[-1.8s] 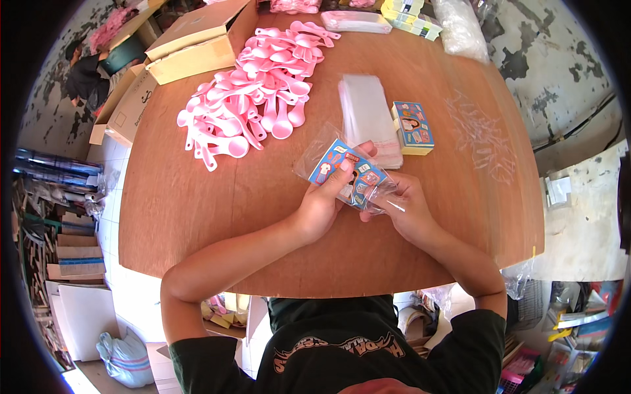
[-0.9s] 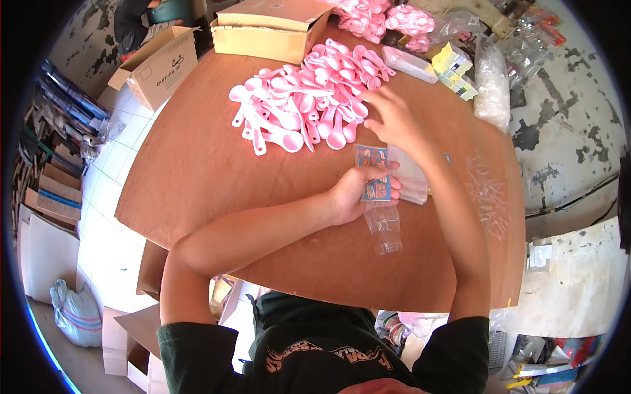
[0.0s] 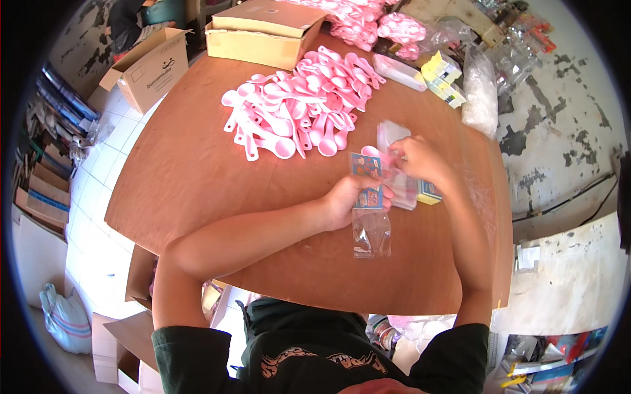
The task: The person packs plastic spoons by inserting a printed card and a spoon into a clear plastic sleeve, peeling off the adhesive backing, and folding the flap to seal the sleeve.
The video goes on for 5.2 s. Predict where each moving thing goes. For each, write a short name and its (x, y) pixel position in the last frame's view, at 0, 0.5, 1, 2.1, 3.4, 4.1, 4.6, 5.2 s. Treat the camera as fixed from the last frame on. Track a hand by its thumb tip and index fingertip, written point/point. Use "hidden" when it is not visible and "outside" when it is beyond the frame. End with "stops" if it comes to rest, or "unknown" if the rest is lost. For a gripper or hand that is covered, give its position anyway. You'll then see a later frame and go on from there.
blue printed card with yellow back: (367, 181) (344, 146) (336, 141) (358, 159) hidden (374, 256) (375, 263) (378, 227)
clear plastic sleeve: (370, 207) (352, 174) (346, 166) (370, 183) (414, 204) (391, 237) (395, 243) (390, 197)
pink plastic spoon: (385, 156) (400, 181) (387, 221) (381, 195) (419, 210) (394, 244) (395, 250) (391, 204)
left hand: (380, 179)/(389, 177) (357, 135)/(364, 130) (350, 132)/(353, 124) (368, 161)/(373, 167) (418, 201)/(423, 186) (396, 214)/(405, 207) (396, 229)/(407, 226) (392, 179)/(401, 168)
right hand: (397, 157)/(394, 150) (408, 189)/(410, 190) (400, 241)/(401, 208) (401, 201)/(400, 187) (434, 187)/(434, 203) (419, 207)/(424, 206) (425, 212)/(430, 212) (463, 181)/(461, 175)

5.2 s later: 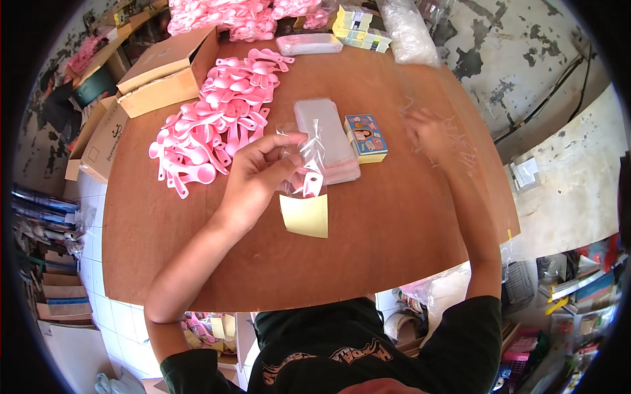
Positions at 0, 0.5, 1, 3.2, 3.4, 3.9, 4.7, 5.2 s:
blue printed card with yellow back: (305, 215) (313, 205) (314, 201) (321, 201) (307, 231) (197, 356) hidden hidden
clear plastic sleeve: (306, 179) (320, 175) (322, 172) (322, 195) (317, 224) (197, 350) hidden hidden
pink plastic spoon: (311, 186) (322, 187) (326, 171) (334, 170) (345, 202) (200, 341) hidden hidden
left hand: (298, 160)/(307, 144) (306, 164)/(310, 141) (327, 188)/(324, 150) (312, 187)/(314, 161) (313, 206)/(330, 179) (205, 348)/(206, 339) (313, 192)/(324, 182) (307, 157)/(307, 144)
right hand: (413, 122)/(410, 117) (371, 148)/(364, 126) (339, 139)/(330, 137) outside outside outside outside (342, 161)/(344, 155)

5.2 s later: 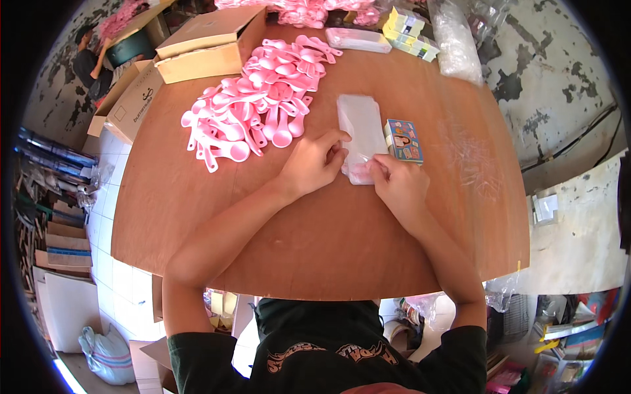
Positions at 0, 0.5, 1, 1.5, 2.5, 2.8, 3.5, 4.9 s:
blue printed card with yellow back: (405, 141) (405, 141) (405, 141) (405, 141) (405, 141) (404, 140) (370, 164) (358, 160)
clear plastic sleeve: (361, 138) (373, 115) (370, 99) (369, 109) (336, 128) (338, 129) (335, 131) (362, 142)
left hand: (342, 154)/(345, 142) (342, 163)/(342, 156) (338, 176)/(345, 156) (341, 165)/(345, 154) (358, 160)/(349, 119) (354, 159)/(345, 120) (346, 142)/(330, 110) (368, 172)/(367, 163)
right hand: (376, 164)/(378, 159) (380, 176)/(380, 172) (380, 184)/(383, 176) (385, 173)/(387, 165) (411, 153)/(424, 139) (404, 153)/(421, 143) (390, 168)/(385, 163) (379, 178)/(380, 176)

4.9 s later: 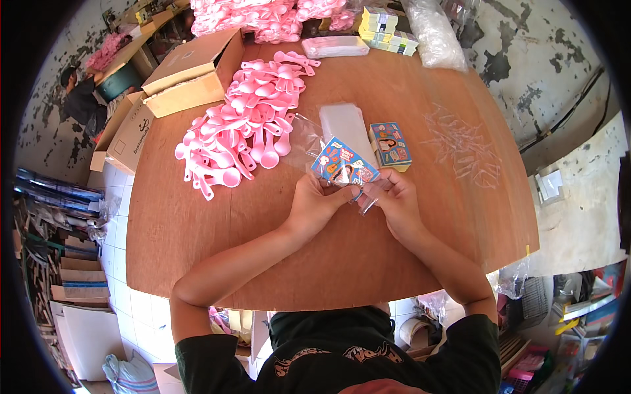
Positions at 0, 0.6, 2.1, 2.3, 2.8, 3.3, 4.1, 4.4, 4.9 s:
blue printed card with yellow back: (345, 169) (350, 174) (336, 179) (328, 178) (327, 177) (327, 174) (284, 144) (297, 154) hidden
clear plastic sleeve: (330, 161) (329, 163) (336, 183) (332, 188) (332, 198) (333, 197) (299, 163) (312, 174) (340, 180)
pink plastic spoon: hidden hidden (257, 146) (257, 146) (257, 146) (260, 145) (362, 213) (343, 212) (341, 181)
left hand: (355, 181)/(353, 171) (344, 170)/(348, 173) (352, 184)/(367, 168) (338, 179)/(357, 156) (336, 165)/(348, 170) (340, 167)/(350, 173) (261, 119)/(292, 118) (277, 128)/(308, 130) (310, 136)/(341, 152)
right hand: (368, 185)/(369, 182) (367, 188)/(364, 181) (357, 196)/(360, 195) (358, 209)/(358, 207) (276, 136)/(266, 136) (287, 139)/(278, 141) (375, 226)/(362, 206) (360, 231)/(347, 198) (367, 178)/(358, 166)

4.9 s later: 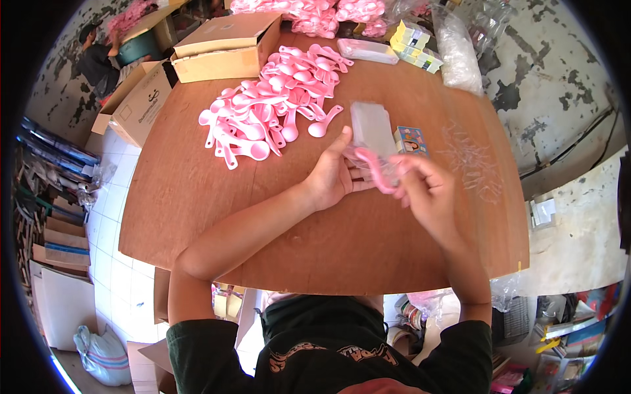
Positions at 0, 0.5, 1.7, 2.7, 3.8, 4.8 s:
clear plastic sleeve: (370, 169) (373, 140) (383, 174) (378, 160) (375, 185) (372, 187)
pink plastic spoon: (374, 169) (364, 139) (373, 182) (375, 166) stops
left hand: (347, 124)/(369, 146) (386, 154)/(374, 114) (368, 161)/(390, 149) (377, 145)/(378, 142) (372, 157)/(377, 157) (360, 173)/(366, 165)
right hand: (401, 169)/(392, 157) (397, 127)/(400, 140) (443, 142)/(439, 148) (386, 191)/(395, 157) (399, 168)/(395, 162) (398, 175)/(394, 170)

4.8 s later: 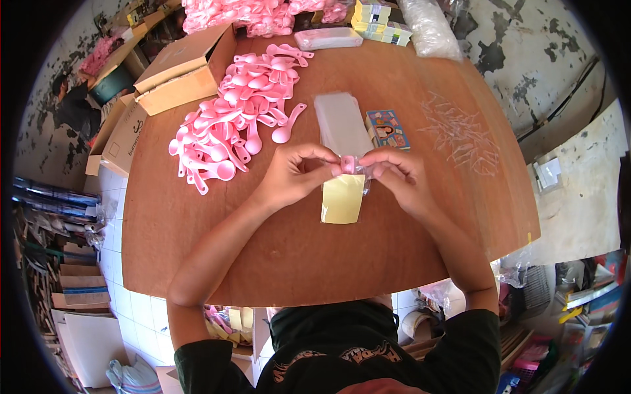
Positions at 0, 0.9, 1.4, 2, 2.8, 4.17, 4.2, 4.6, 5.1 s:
blue printed card with yellow back: (387, 130) (387, 130) (387, 130) (387, 130) (387, 130) (358, 166) (355, 168) (340, 182) (328, 171)
clear plastic sleeve: (342, 123) (342, 123) (338, 137) (341, 141) (336, 140) (299, 149) (297, 148) (304, 154) (299, 163)
left hand: (331, 173)/(336, 164) (240, 352)/(238, 342) (323, 200)/(329, 181) (330, 177)/(328, 156) (332, 178)/(334, 142) (308, 142)/(299, 121) (309, 142)/(300, 121) (323, 156)/(315, 130) (325, 161)/(325, 144)
right hand: (371, 169)/(365, 165) (360, 173)/(356, 152) (358, 179)/(359, 151) (363, 174)/(365, 169) (371, 169)/(369, 162) (378, 162)/(374, 159) (373, 167)/(369, 166) (358, 180)/(355, 176) (357, 180)/(352, 169)

